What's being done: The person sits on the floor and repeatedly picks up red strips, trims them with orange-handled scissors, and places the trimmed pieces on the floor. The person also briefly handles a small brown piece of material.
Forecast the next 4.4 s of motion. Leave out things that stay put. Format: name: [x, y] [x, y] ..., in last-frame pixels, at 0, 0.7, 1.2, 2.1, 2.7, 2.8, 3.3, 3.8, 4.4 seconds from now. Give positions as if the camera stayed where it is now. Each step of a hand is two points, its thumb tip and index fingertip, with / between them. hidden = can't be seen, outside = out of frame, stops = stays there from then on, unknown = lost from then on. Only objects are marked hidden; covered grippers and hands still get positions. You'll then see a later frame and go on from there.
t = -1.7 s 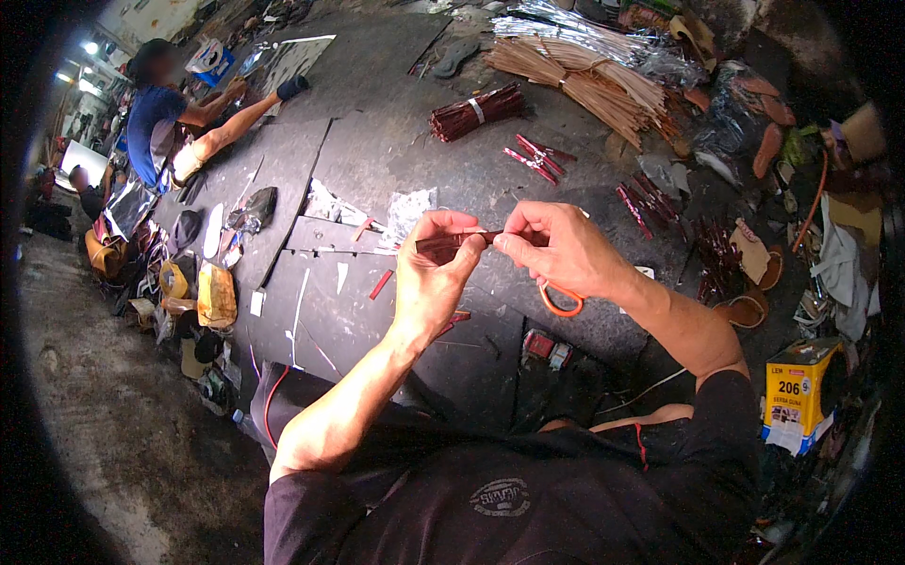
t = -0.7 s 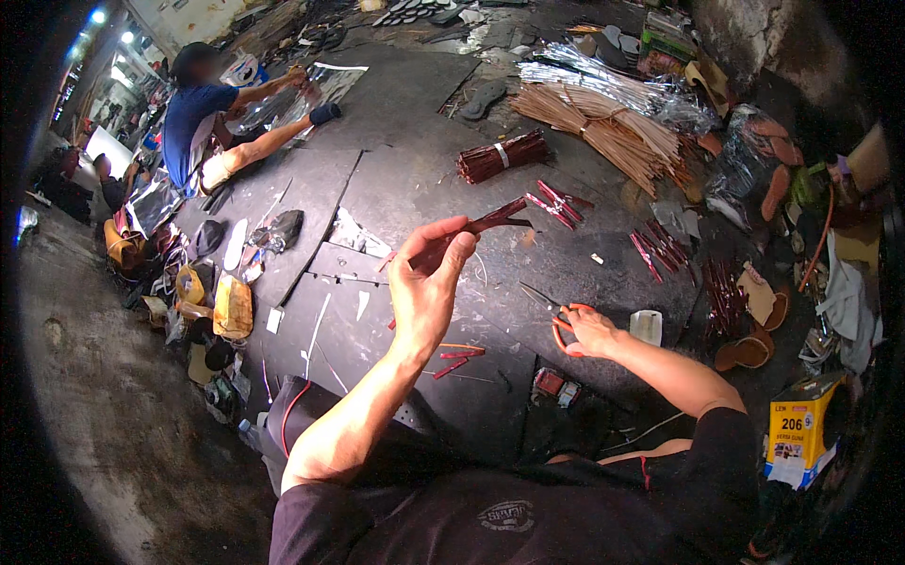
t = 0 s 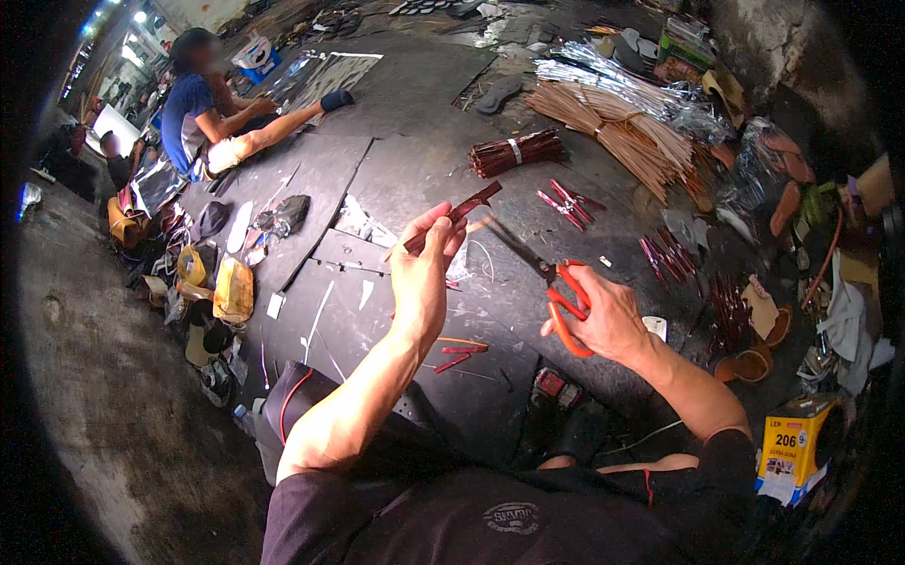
orange-handled scissors: [553, 282] [546, 280] [552, 287] [571, 341] stops
dark red strap with metal ornament: [454, 216] [464, 219] [465, 222] [513, 273] [484, 232] [493, 230] [521, 208] [520, 241] [740, 235]
left hand: [442, 218]/[446, 208] [457, 224]/[456, 212] [461, 229]/[455, 219] [515, 277]/[510, 268] [478, 235]/[476, 221] [466, 225]/[466, 210] [481, 240]/[475, 228] [459, 231]/[463, 213] [483, 265]/[481, 229]
right hand: [546, 321]/[569, 274] [534, 323]/[561, 267] [546, 323]/[564, 286] [525, 289]/[526, 282] [538, 246]/[536, 245] [553, 239]/[550, 238] [562, 248]/[566, 229] [573, 258]/[564, 248] [740, 264]/[739, 255]

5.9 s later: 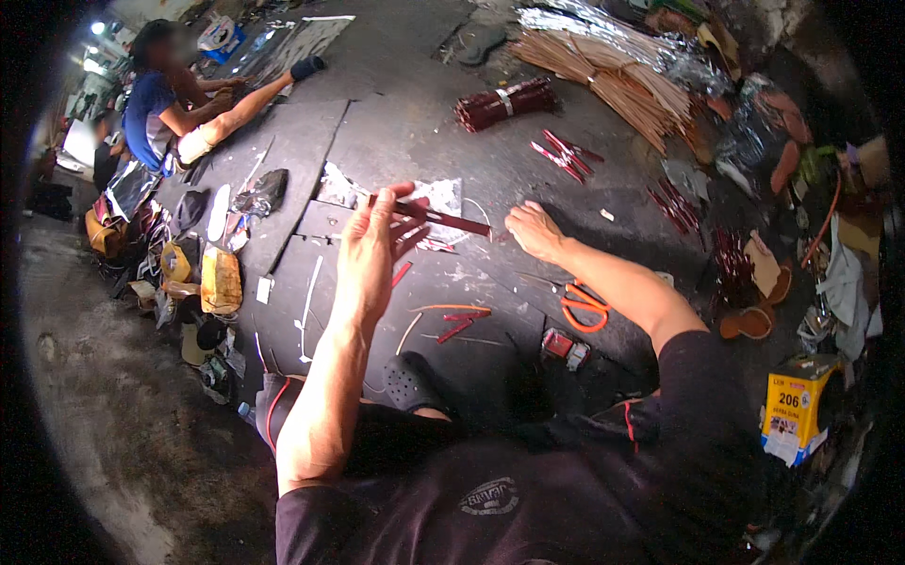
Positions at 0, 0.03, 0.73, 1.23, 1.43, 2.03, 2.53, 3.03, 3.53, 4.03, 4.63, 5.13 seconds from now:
orange-handled scissors: [573, 298] [573, 298] [573, 298] [573, 298] [573, 298] [573, 298] [573, 298] [573, 298] [573, 298] [570, 291] [572, 264] [553, 235]
dark red strap with metal ornament: [431, 216] [428, 216] [472, 201] [500, 216] [499, 220] [502, 226] [499, 230] [492, 228] [502, 226] [459, 209] [416, 169] [435, 180]
small tan-brown strip: [503, 233] [501, 234] [543, 221] hidden hidden hidden hidden hidden hidden [525, 189] hidden hidden
left hand: [385, 190]/[410, 189] [383, 188]/[409, 187] [441, 194]/[450, 177] [469, 209]/[487, 196] [468, 213]/[488, 200] [490, 227]/[494, 210] [496, 229]/[491, 216] [493, 226]/[483, 209] [507, 230]/[498, 206] [454, 205]/[449, 195] [419, 167]/[414, 156] [434, 183]/[430, 164]
right hand: [510, 229]/[510, 223] [511, 225]/[511, 220] [561, 229]/[552, 221] [537, 227]/[532, 228] [526, 228]/[525, 233] [519, 226]/[520, 232] [539, 236]/[542, 245] [540, 237]/[552, 225] [516, 244]/[520, 230] [583, 317]/[582, 286] [585, 262]/[556, 272] [537, 288]/[562, 216]

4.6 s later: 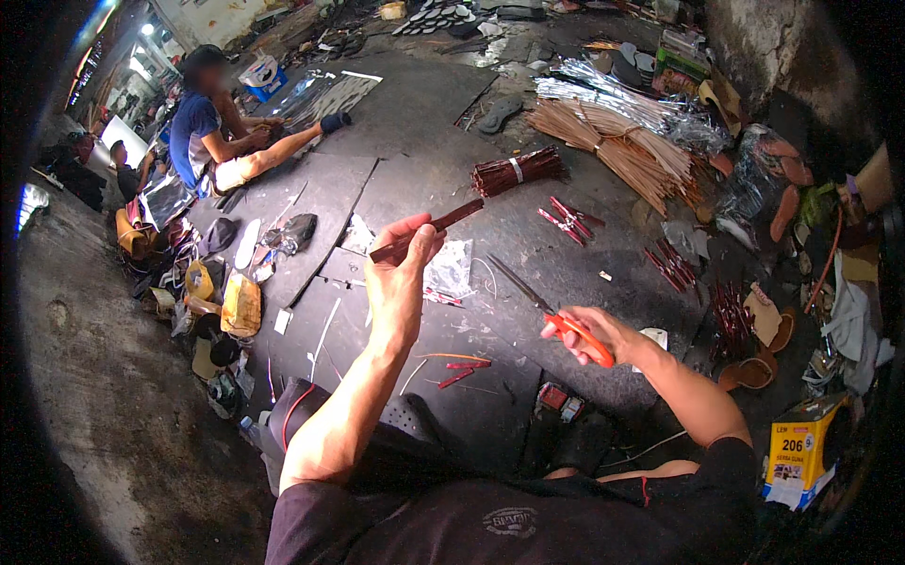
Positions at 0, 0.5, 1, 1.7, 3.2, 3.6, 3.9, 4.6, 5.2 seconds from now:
orange-handled scissors: [561, 321] [542, 293] [534, 292] [552, 308] [582, 348] stops
dark red strap with metal ornament: [428, 229] [442, 240] [442, 243] [436, 244] [486, 265] [474, 248] [478, 242] [503, 220] [521, 254]
left hand: [430, 228]/[428, 218] [441, 242]/[440, 226] [446, 250]/[436, 242] [435, 247]/[429, 239] [485, 265]/[478, 256] [474, 248]/[469, 238] [459, 238]/[458, 225] [471, 256]/[465, 243] [504, 279]/[501, 269]
right hand: [573, 318]/[550, 329] [526, 340]/[553, 276] [521, 338]/[550, 281] [544, 340]/[564, 300] [499, 273]/[501, 268] [497, 260]/[500, 256] [533, 250]/[536, 246] [540, 260]/[547, 243] [525, 260]/[528, 252]

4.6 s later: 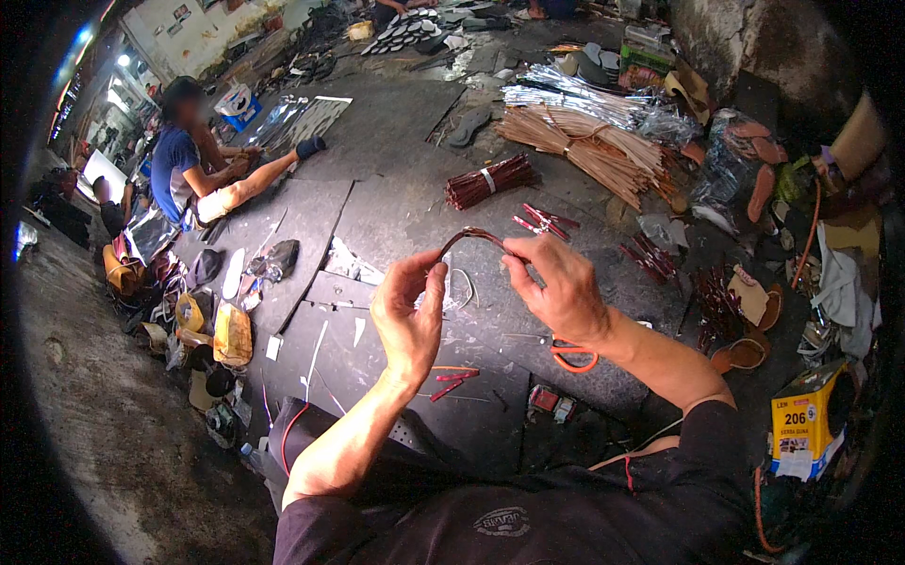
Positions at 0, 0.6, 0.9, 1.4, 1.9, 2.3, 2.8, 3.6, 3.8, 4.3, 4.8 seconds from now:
dark red strap with metal ornament: [471, 232] [492, 263] [490, 271] [713, 247] hidden hidden hidden hidden hidden hidden hidden
dark red strap with metal ornament: hidden hidden hidden hidden hidden [617, 257] [489, 287] [472, 307] [472, 314] [448, 300] [379, 256]
dark red strap with metal ornament: hidden hidden hidden hidden hidden [612, 253] [478, 275] [453, 290] [451, 292] [537, 266] [546, 273]
left hand: [443, 270]/[436, 257] [477, 289]/[473, 279] [459, 282]/[456, 272] [470, 302]/[468, 279] [470, 301]/[474, 282] [451, 283]/[450, 278] [478, 293]/[483, 297] [471, 303]/[473, 307] [470, 307]/[471, 311] [436, 288]/[439, 280] [371, 247]/[380, 243]
right hand: [510, 266]/[514, 249] [497, 268]/[499, 260] [502, 277]/[502, 270] [726, 256]/[729, 247] [650, 275]/[652, 268] [625, 261]/[632, 258] [519, 286]/[514, 292] [484, 313]/[483, 290] [481, 315]/[482, 300] [546, 272]/[549, 263] [476, 303]/[476, 301]

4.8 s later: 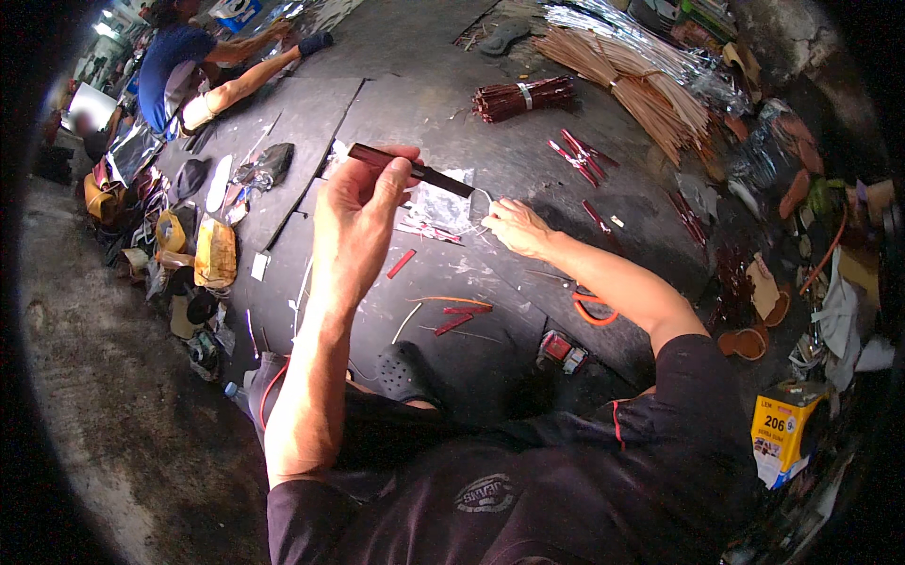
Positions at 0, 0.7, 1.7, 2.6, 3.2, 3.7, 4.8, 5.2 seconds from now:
orange-handled scissors: [587, 301] [587, 301] [587, 301] [587, 301] [587, 301] [587, 301] [585, 221] [591, 222]
dark red strap with metal ornament: [413, 171] [463, 133] [549, 184] [535, 191] [543, 187] [510, 160] [469, 131] [473, 134]
small tan-brown strip: [488, 223] [545, 124] hidden hidden hidden [562, 172] hidden hidden
left hand: [404, 159]/[415, 154] [429, 111]/[453, 118] [516, 165]/[544, 175] [527, 182]/[530, 175] [544, 190]/[533, 176] [515, 161]/[505, 143] [452, 133]/[459, 123] [463, 135]/[468, 123]
right hand: [497, 231]/[497, 228] [566, 117]/[555, 117] [568, 191]/[564, 198] [571, 202]/[574, 212] [573, 215]/[583, 212] [598, 189]/[597, 194] [564, 264]/[593, 208] [570, 261]/[599, 207]

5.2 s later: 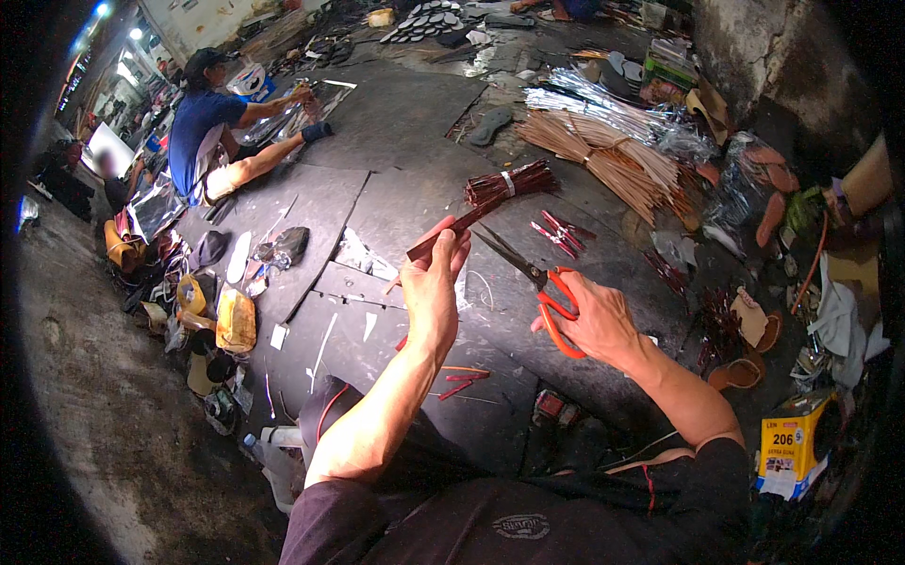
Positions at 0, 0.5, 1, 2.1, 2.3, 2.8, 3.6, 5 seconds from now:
orange-handled scissors: [547, 290] [549, 289] [557, 284] [548, 302] [559, 332] [572, 355] stops
dark red strap with metal ornament: [455, 229] [455, 227] [446, 227] [462, 244] [438, 233] [502, 277] [675, 249] hidden
dark red strap with metal ornament: hidden hidden hidden hidden [583, 293] [583, 293] [583, 293] [443, 284]
small tan-brown strip: hidden hidden hidden hidden [522, 297] [522, 297] [522, 297] [489, 290]
left hand: [447, 231]/[452, 220] [444, 230]/[450, 218] [439, 230]/[444, 218] [460, 250]/[460, 236] [434, 232]/[438, 225] [505, 275]/[505, 267] [512, 283]/[507, 265] [440, 272]/[449, 265]
right hand: [540, 323]/[559, 276] [544, 317]/[562, 275] [546, 314]/[566, 269] [540, 328]/[559, 297] [559, 350]/[571, 327] [542, 272]/[537, 267] [682, 258]/[684, 254] [490, 296]/[486, 291]

